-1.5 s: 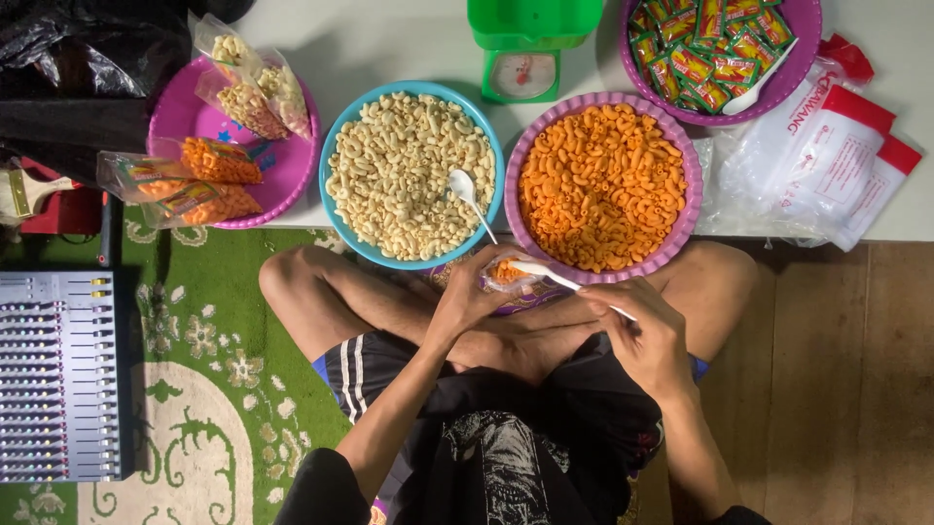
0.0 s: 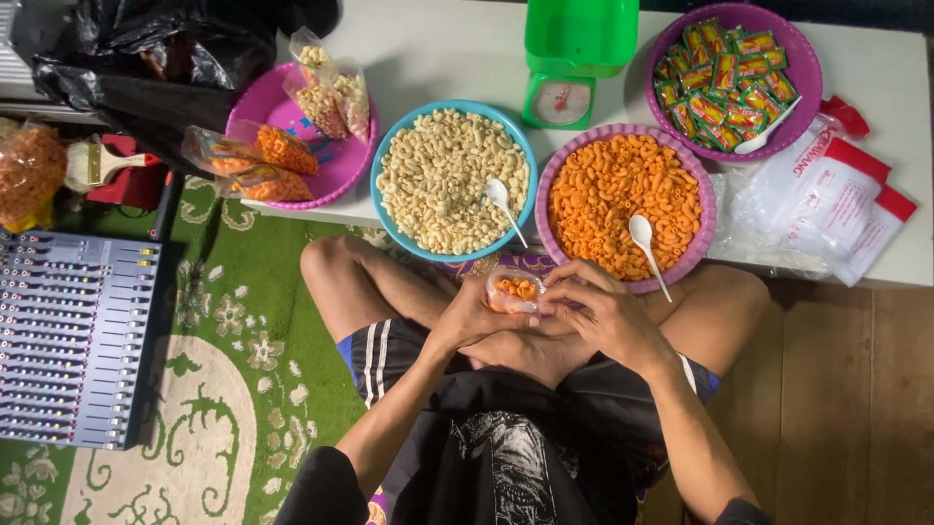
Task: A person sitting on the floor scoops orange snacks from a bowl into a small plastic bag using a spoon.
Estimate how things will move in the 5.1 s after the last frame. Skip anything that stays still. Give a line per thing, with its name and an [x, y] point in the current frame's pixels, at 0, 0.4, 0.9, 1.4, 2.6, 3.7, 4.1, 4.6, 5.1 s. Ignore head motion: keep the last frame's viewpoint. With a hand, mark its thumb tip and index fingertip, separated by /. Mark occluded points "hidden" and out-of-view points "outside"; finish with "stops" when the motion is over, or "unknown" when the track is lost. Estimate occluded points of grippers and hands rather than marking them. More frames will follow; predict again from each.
small clear plastic bag of orange snacks: [515, 290] [498, 312] [500, 347] [508, 360] [528, 359] [530, 356] [533, 373] [527, 364] [522, 363]
left hand: [536, 326]/[534, 283] [520, 338]/[516, 295] [527, 380]/[525, 337] [533, 382]/[534, 345] [551, 386]/[543, 375] [550, 383]/[545, 371] [551, 402]/[539, 393] [546, 391]/[535, 381] [543, 394]/[528, 388]
right hand: [545, 305]/[542, 303] [527, 327]/[525, 323] [529, 364]/[534, 361] [552, 363]/[531, 361] [552, 351]/[552, 338] [556, 338]/[556, 324] [655, 307]/[651, 297] [541, 358]/[543, 350] [608, 317]/[606, 302]

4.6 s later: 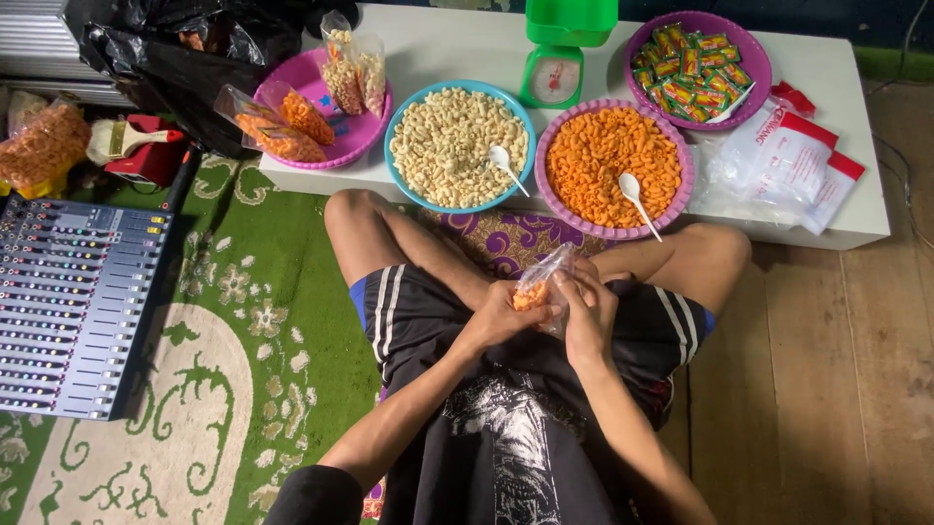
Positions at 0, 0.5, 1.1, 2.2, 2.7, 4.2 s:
small clear plastic bag of orange snacks: [539, 286] [533, 288] [532, 281] [519, 247] [529, 236] [536, 137]
left hand: [557, 313]/[545, 306] [554, 316]/[540, 312] [555, 310]/[545, 301] [537, 258]/[539, 258] [540, 237]/[537, 250] [529, 106]/[531, 108]
right hand: [553, 275]/[553, 270] [614, 218]/[610, 210] [559, 247]/[556, 240] [532, 267]/[535, 237] [541, 245]/[541, 222] [537, 152]/[538, 152]

